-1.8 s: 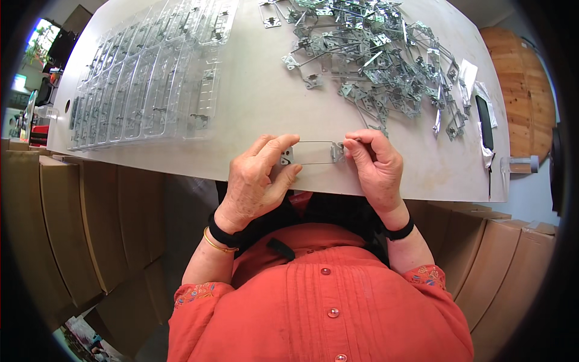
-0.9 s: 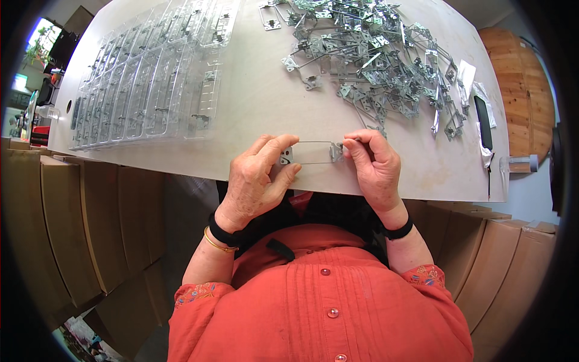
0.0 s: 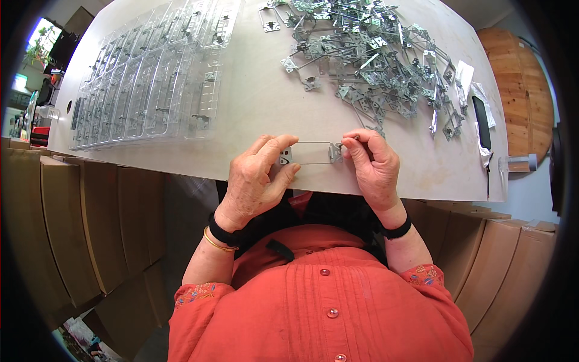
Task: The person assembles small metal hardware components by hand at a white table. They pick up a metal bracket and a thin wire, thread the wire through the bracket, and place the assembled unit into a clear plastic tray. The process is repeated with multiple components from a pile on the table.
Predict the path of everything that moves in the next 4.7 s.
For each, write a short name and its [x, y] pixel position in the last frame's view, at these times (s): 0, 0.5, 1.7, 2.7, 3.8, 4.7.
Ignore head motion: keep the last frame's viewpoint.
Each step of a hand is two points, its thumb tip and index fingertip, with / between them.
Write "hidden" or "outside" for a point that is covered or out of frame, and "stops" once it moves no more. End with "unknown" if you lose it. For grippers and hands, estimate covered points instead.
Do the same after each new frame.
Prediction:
thin metal pin tool: [349, 139] [349, 140] [348, 145] [347, 146] [347, 144] [338, 151]
left hand: [292, 166]/[295, 140] [291, 166]/[294, 141] [292, 163]/[290, 136] [292, 164]/[290, 137] [291, 163]/[290, 137] [282, 147]/[269, 126]
right hand: [345, 142]/[346, 137] [345, 143]/[345, 136] [345, 147]/[344, 141] [342, 148]/[344, 143] [340, 147]/[346, 145] [335, 155]/[341, 154]

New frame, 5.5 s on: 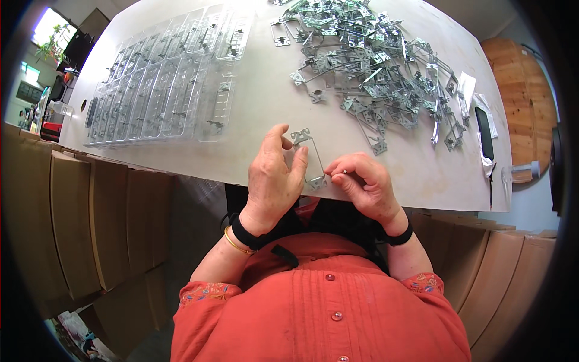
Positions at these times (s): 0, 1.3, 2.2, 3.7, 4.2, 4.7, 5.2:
metal bracket frame with end plates: [308, 160] [313, 157] [316, 164] [321, 168] stops
thin metal pin tool: [337, 174] [343, 159] [360, 153] [353, 156] stops
left hand: [300, 149]/[288, 129] [307, 158]/[304, 144] [317, 170]/[313, 144] [323, 175]/[324, 146] stops
right hand: [333, 177]/[337, 173] [341, 163]/[338, 153] [358, 154]/[361, 149] [350, 157]/[354, 151] stops

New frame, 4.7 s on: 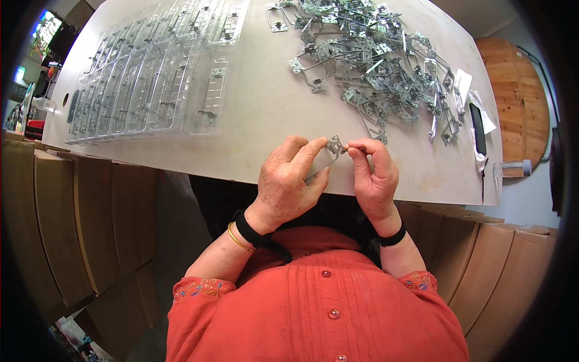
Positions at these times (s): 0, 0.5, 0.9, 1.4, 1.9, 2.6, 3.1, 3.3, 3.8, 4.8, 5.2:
metal bracket frame with end plates: [320, 161] [320, 161] [320, 161] [320, 161] [321, 161] [322, 167] [323, 170] [324, 170] [330, 167] stops
left hand: [321, 169]/[324, 139] [321, 169]/[324, 139] [321, 168]/[325, 139] [322, 168]/[325, 139] [321, 168]/[325, 139] [321, 172]/[328, 145] [321, 177]/[330, 150] [322, 177]/[331, 149] stops

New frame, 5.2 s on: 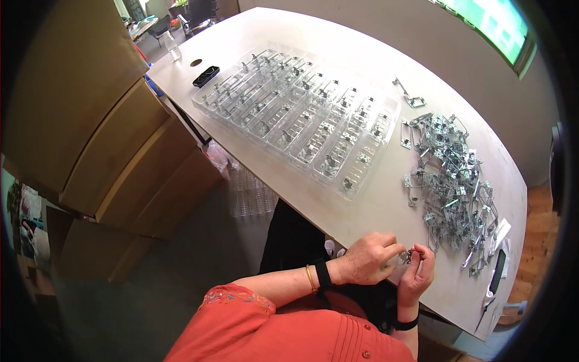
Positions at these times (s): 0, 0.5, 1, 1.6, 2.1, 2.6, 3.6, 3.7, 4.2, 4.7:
metal bracket frame with end plates: [396, 261] [396, 260] [396, 259] [405, 258] [397, 248] [386, 243] [384, 243] [385, 244] [388, 206] [265, 118]
left hand: [390, 264]/[404, 248] [390, 266]/[404, 248] [390, 264]/[403, 247] [397, 259]/[404, 246] [404, 253]/[409, 233] [380, 250]/[384, 232] [372, 247]/[376, 242] [372, 248]/[375, 244] [368, 214]/[372, 208] [259, 114]/[258, 113]

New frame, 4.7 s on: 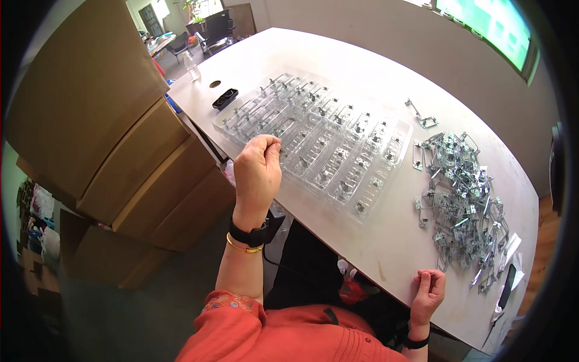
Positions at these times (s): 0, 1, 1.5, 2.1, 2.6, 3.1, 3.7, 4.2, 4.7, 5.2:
metal bracket frame with end plates: [283, 145] [300, 137] [300, 134] [297, 137] [288, 146] [290, 147] [295, 143] [297, 140] [296, 140] [292, 144]
left hand: [278, 141]/[277, 140] [293, 137]/[293, 136] [295, 140]/[294, 139] [283, 137]/[289, 130] [258, 147]/[268, 129] [270, 152]/[284, 141] [281, 153]/[291, 144] [280, 154]/[292, 145] [283, 151]/[292, 143] [371, 235]/[386, 221]

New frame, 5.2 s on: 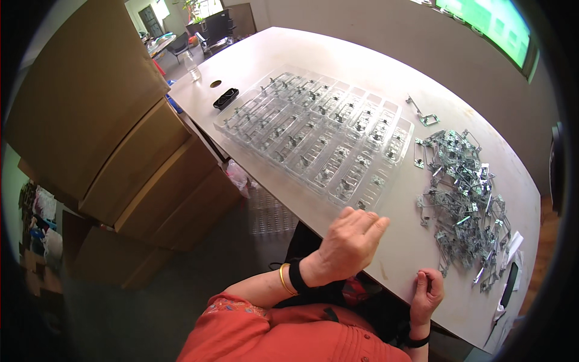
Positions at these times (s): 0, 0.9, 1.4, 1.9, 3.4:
thin metal pin tool: [422, 272] [420, 288] [431, 296] [434, 297] [434, 290]
metal bracket frame with end plates: [443, 258] [443, 258] [443, 258] [437, 266] [406, 272]
left hand: [372, 233]/[387, 219] [401, 269]/[412, 259] [430, 270]/[439, 260] [435, 270]/[437, 264] [377, 266]/[384, 259]
right hand: [421, 275]/[421, 275] [419, 289]/[421, 286] [428, 298]/[432, 293] [429, 298]/[435, 294] [434, 291]/[436, 288]

